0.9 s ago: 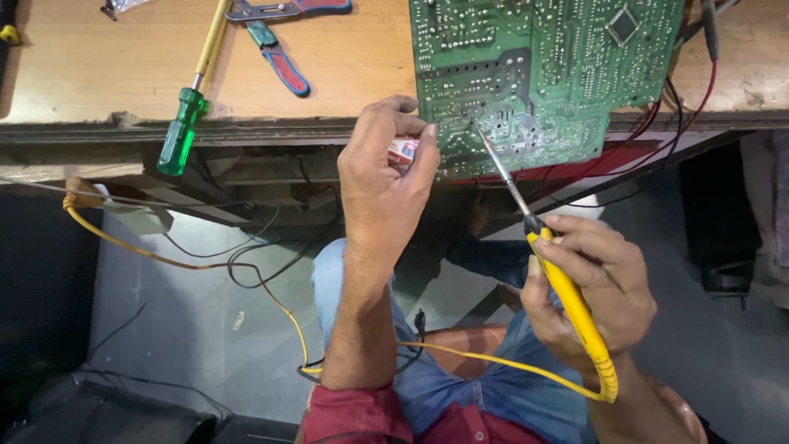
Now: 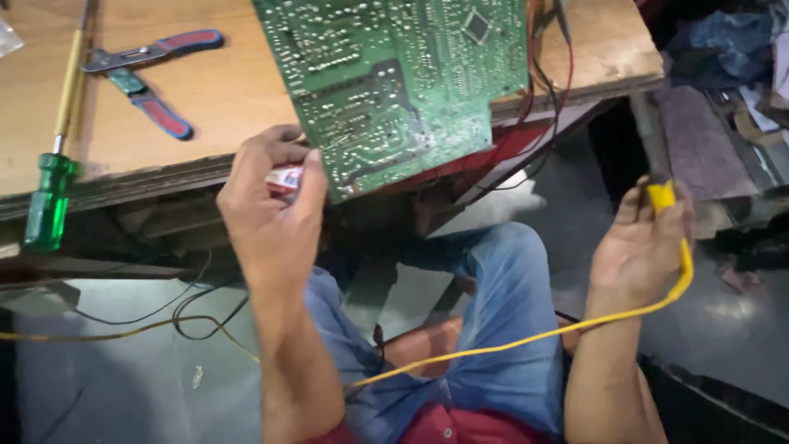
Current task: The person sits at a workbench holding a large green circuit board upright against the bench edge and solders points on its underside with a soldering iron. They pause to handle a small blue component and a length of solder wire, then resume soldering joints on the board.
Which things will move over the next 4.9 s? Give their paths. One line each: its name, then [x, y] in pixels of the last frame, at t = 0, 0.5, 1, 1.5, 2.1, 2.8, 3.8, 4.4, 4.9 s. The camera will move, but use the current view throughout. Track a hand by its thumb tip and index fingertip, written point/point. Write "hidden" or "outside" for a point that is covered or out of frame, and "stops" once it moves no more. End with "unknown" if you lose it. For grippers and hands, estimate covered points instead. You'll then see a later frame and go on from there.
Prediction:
yellow soldering iron: [662, 197] [644, 190] [487, 264] [469, 252] [467, 253] [466, 255] [460, 258] stops
small red and white solder wire spool: [285, 180] [294, 196] [319, 197] stops
left hand: [314, 152]/[302, 156] [318, 171]/[294, 148] [340, 169]/[325, 166] stops
right hand: [678, 211]/[677, 188] [649, 192]/[648, 175] [483, 251]/[482, 233] [455, 240]/[457, 225] [448, 235]/[452, 223] [448, 242]/[452, 227] [443, 239]/[445, 228] [446, 241]/[450, 230] [454, 244]/[450, 233]

